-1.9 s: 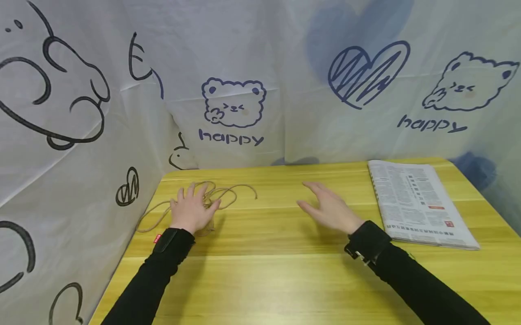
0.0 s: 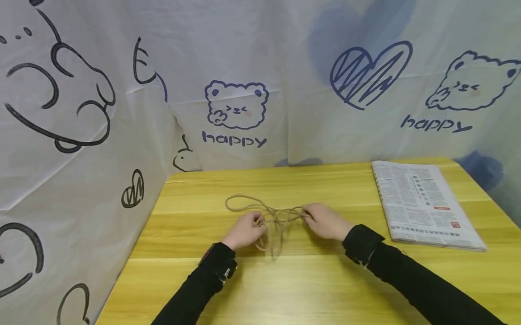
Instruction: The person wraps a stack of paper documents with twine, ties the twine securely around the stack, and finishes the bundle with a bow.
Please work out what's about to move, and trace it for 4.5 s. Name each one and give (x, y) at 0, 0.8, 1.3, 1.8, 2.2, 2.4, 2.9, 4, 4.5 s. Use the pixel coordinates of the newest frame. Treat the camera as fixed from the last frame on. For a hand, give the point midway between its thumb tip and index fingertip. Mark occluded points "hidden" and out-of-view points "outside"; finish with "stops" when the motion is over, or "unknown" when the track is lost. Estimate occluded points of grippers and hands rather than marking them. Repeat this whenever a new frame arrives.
tan twine: (277, 216) (286, 202) (275, 218) (287, 203) (287, 209) (281, 197) (276, 191) (267, 200) (269, 205)
left hand: (260, 223) (211, 201) (174, 204) (261, 206) (259, 210) (245, 201) (206, 196) (244, 206) (249, 227)
right hand: (301, 216) (351, 180) unknown

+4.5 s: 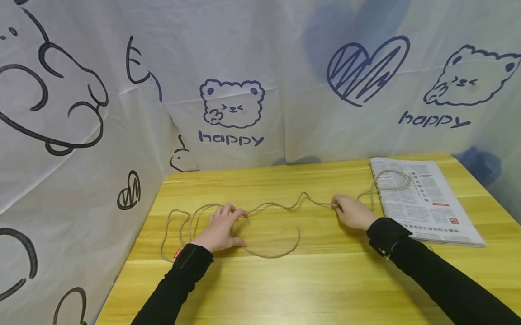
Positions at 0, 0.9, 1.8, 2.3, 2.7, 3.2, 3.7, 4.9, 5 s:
tan twine: (267, 204) (266, 206) (263, 192) (268, 209) (267, 204) (267, 201) (268, 200) (273, 213) (274, 215)
left hand: (247, 226) (231, 222) (192, 201) (210, 216) (217, 214) (217, 215) (216, 215) (215, 213) (219, 217)
right hand: (327, 205) (351, 189) (386, 182) (369, 194) (353, 190) (337, 211) (346, 227) (352, 203) (349, 207)

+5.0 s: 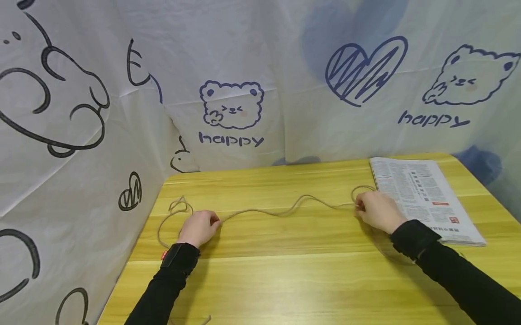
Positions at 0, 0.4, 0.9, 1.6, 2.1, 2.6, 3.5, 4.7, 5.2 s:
tan twine: (274, 215) (275, 214) (273, 219) (292, 205) stops
stack of folded newspapers: (421, 199) (421, 199) (421, 199) (421, 199) (422, 199) (428, 193) (354, 176) (315, 200) (309, 211)
left hand: (220, 218) (225, 218) (221, 216) (282, 202) (289, 208) (284, 209) (293, 188) (280, 164) (276, 178)
right hand: (349, 207) (344, 207) (349, 207) (380, 196) (382, 205) (395, 204) (357, 192) (333, 188) (324, 199)

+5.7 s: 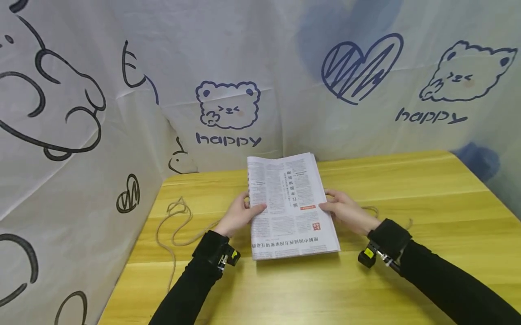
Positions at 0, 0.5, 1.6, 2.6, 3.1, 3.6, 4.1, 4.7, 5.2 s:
tan twine: (195, 238) (208, 228) (250, 220) (267, 227) (267, 227) (258, 226) stops
stack of folded newspapers: (291, 206) (309, 225) stops
left hand: (263, 198) (253, 206) (247, 220) (262, 223) (261, 223) (228, 221) (173, 223) (176, 232) (183, 207)
right hand: (311, 197) (319, 202) (349, 204) (344, 217) (360, 218) (376, 213) (397, 204) (400, 215) (403, 190)

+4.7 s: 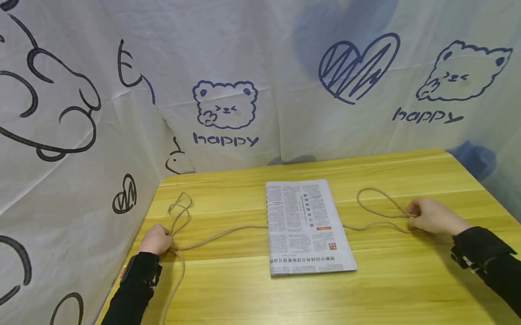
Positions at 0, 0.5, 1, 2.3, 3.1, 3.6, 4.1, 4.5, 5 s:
tan twine: (254, 227) (254, 225) (254, 227) (226, 213) (247, 244) (247, 244) (247, 243) (248, 243) (230, 246)
left hand: (173, 233) (180, 207) (215, 200) (264, 226) (201, 241) (193, 246) (198, 202) (259, 171) (328, 174)
right hand: (397, 214) (400, 189) (376, 187) (358, 224) (368, 208) (360, 213) (359, 213) (363, 212) (372, 207)

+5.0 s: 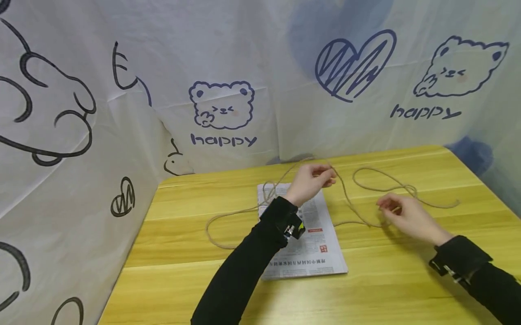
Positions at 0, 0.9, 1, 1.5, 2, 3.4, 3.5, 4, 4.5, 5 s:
tan twine: (230, 247) (247, 243) (248, 243) (248, 243) (246, 243) (301, 206) (296, 205) (278, 210) (273, 230) (269, 232)
left hand: (326, 173) (259, 204) (253, 205) (243, 208) (244, 206) (285, 182) (275, 178) (221, 176) (198, 204) (191, 210)
right hand: (371, 205) (385, 206) (385, 206) (380, 188) (309, 190) (355, 219) (362, 221) (386, 207) (399, 176) (390, 191)

